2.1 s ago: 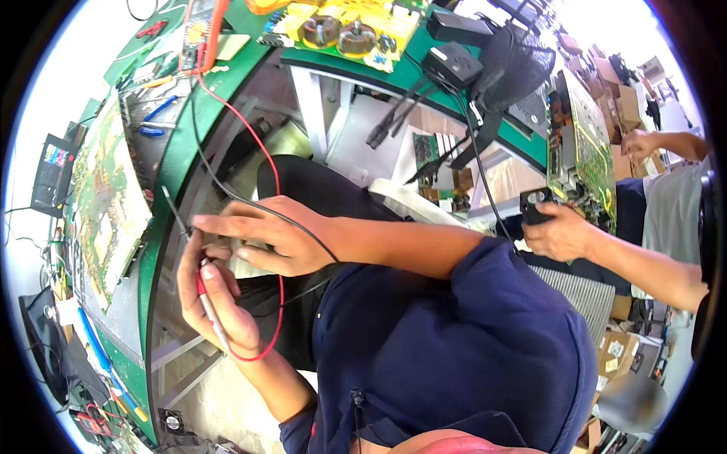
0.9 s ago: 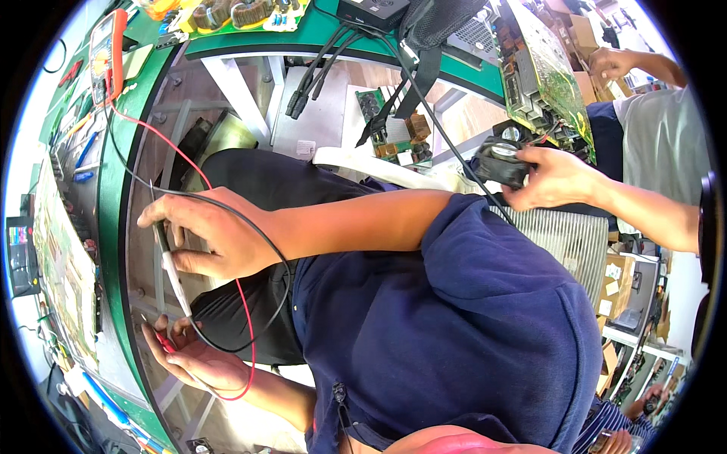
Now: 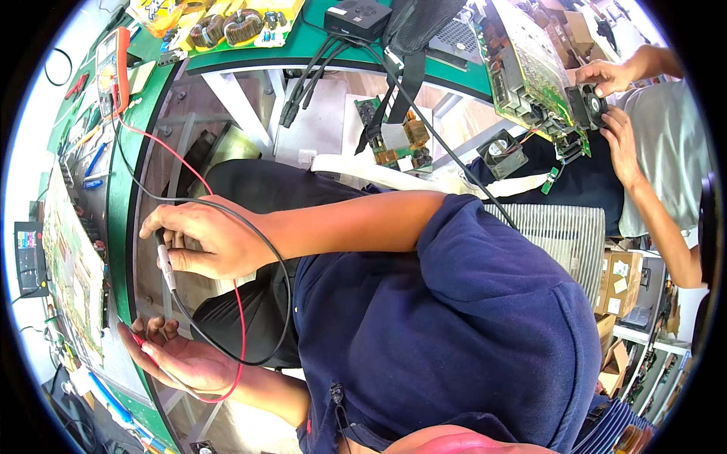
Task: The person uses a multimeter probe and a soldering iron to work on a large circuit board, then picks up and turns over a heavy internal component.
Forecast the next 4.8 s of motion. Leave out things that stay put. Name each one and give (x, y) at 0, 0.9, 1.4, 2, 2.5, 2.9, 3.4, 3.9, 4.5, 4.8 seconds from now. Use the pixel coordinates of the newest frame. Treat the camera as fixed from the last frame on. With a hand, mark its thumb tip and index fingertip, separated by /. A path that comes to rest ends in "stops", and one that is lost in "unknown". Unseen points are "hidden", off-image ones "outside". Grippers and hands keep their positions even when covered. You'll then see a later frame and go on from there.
red multimeter probe: (148, 350) (151, 363) (154, 361) (154, 359) (154, 351) (170, 330) (178, 325) (179, 332) stops
black multimeter probe: (162, 252) (165, 250) (167, 249) (167, 247) (168, 249) (167, 267) (181, 302) stops
left hand: (142, 350)/(119, 320) (145, 353)/(122, 334) (146, 351)/(124, 332) (147, 345)/(123, 328) (150, 340)/(126, 323) (168, 318)/(142, 297) (169, 314)/(146, 282) (169, 315)/(148, 287) stops
right hand: (171, 267)/(151, 236) (172, 267)/(155, 240) (175, 264)/(158, 240) (173, 265)/(159, 239) (179, 262)/(160, 237) (182, 278)/(154, 247) (187, 297)/(140, 280) (188, 301)/(149, 284) stops

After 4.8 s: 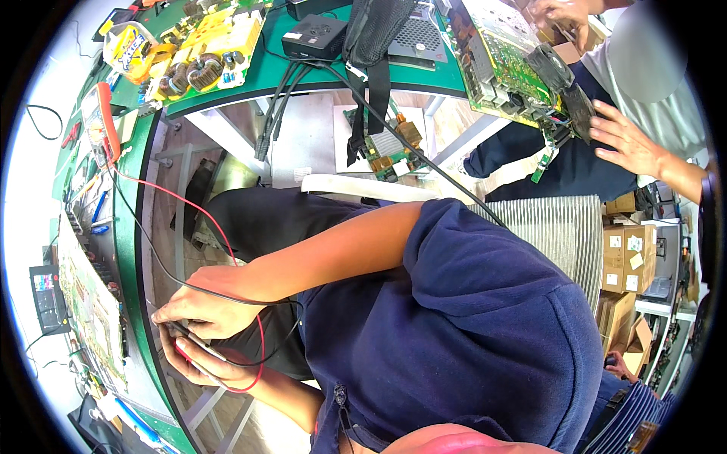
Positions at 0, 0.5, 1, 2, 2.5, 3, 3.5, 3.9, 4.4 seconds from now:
red multimeter probe: (187, 358) (189, 355) (189, 348) (188, 352) (191, 351) (201, 331) (193, 340) (190, 349) (185, 352)
black multimeter probe: (187, 334) (190, 333) (188, 329) (185, 331) (184, 329) (198, 312) (188, 321) (184, 328) (180, 333)
left hand: (176, 346)/(159, 323) (177, 344)/(159, 321) (183, 334)/(160, 318) (184, 335)/(164, 326) (187, 334)/(166, 326) (197, 315)/(178, 309) (188, 322)/(171, 316) (185, 333)/(165, 326) (180, 336)/(162, 328)
right hand: (195, 330)/(160, 318) (195, 327)/(161, 319) (196, 325)/(159, 317) (230, 238)/(217, 231) (272, 177)/(274, 160) (278, 162)/(289, 159) (503, 15)/(503, 124) outside/(552, 44) (573, 31)/outside

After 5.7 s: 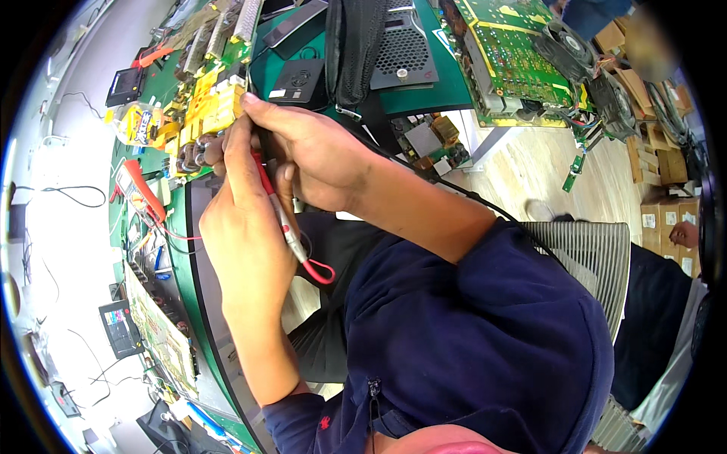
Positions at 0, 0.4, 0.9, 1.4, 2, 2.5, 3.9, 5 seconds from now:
red multimeter probe: (268, 185) (277, 174) (268, 206) (260, 227) (250, 254) (256, 321) (247, 316) (252, 315)
black multimeter probe: (254, 142) (272, 156) (261, 202) (238, 226) (243, 255) (233, 305) (246, 304) (243, 295)
left hand: (273, 173)/(238, 113) (275, 179)/(265, 111) (524, 97)/(524, 45) (546, 60)/(531, 10) (262, 292)/(232, 280) (263, 317)/(252, 305) (256, 322)/(251, 311) (259, 321)/(249, 316)
right hand: (253, 96)/(217, 141) (265, 98)/(235, 132) (236, 187)/(258, 212) (230, 234)/(246, 247) (219, 221)/(230, 248) (226, 324)/(247, 316) (246, 319)/(257, 315) (272, 224)/(278, 224)

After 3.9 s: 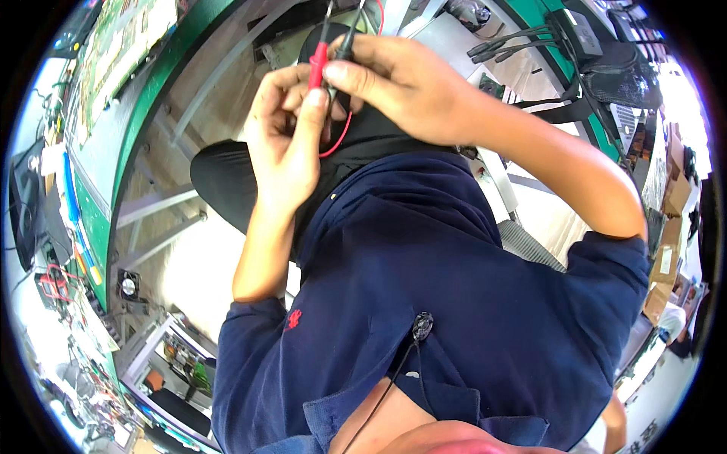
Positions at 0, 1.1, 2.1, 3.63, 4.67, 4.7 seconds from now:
red multimeter probe: (317, 70) (278, 83) (235, 126) (239, 191) (250, 192) (249, 192)
black multimeter probe: (342, 57) (298, 52) (240, 124) (229, 167) (254, 181) (251, 180)
left hand: (320, 89)/(319, 72) (279, 96)/(272, 80) (247, 136)/(234, 126) (245, 195)/(244, 189) (256, 194)/(250, 189) (257, 192)/(251, 187)
right hand: (330, 71)/(328, 84) (358, 37)/(355, 43) (309, 82)/(309, 82) (365, 70)/(365, 71) (380, 80)/(380, 82) (379, 81)/(380, 82)

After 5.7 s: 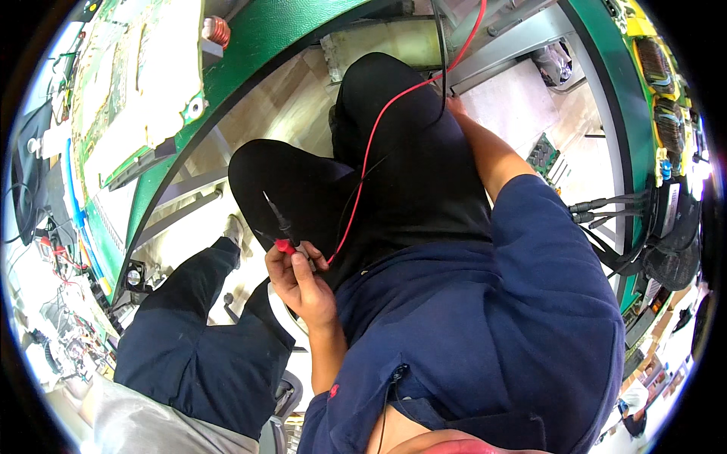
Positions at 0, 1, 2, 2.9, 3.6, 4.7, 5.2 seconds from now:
red multimeter probe: (286, 247) (308, 228) (259, 250) (181, 245) (151, 240) (85, 218) (89, 201)
black multimeter probe: (291, 236) (314, 212) (264, 227) (179, 220) (301, 126) (112, 3) outside
left hand: (295, 253)/(287, 240) (315, 238)/(312, 226) (267, 258)/(253, 246) (201, 252)/(175, 241) (168, 263)/(128, 213) (87, 248)/(86, 200) (87, 234)/(92, 182)
right hand: (436, 107)/(439, 105) (424, 99)/(426, 98) (438, 85)/(445, 86) (317, 337)/(283, 299) (281, 161)/(276, 33) unknown

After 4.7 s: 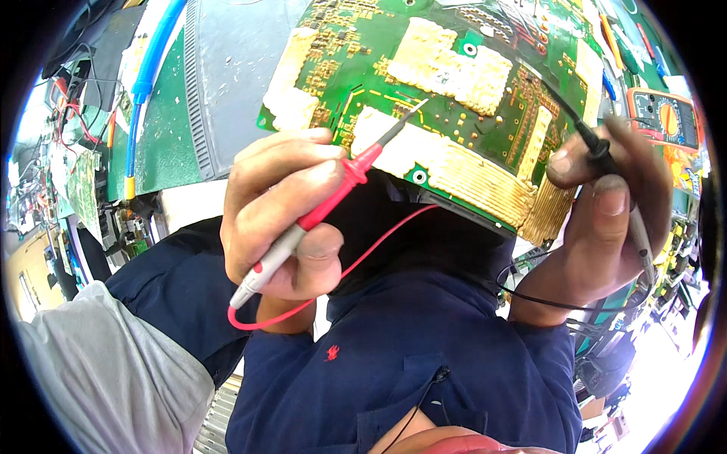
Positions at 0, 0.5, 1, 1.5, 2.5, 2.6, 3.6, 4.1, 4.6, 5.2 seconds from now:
red multimeter probe: (332, 200) (375, 195) (364, 191) stops
black multimeter probe: (608, 168) (583, 111) (563, 117) (558, 110) (556, 108) (555, 103) (560, 111) stops
left hand: (344, 255)/(317, 158) (386, 253)/(370, 162) (361, 236)/(358, 161) (363, 234)/(359, 155) (357, 241)/(354, 153) (354, 240)/(352, 153) (362, 235)/(359, 152) (362, 237)/(358, 148) (362, 232)/(363, 150) (367, 225)/(363, 150)
right hand: (625, 186)/(609, 100) (589, 87)/(565, 84) (563, 94)/(544, 93) (555, 91)/(536, 90) (555, 93)/(534, 80) (556, 93)/(535, 80) (558, 91)/(539, 86) stops

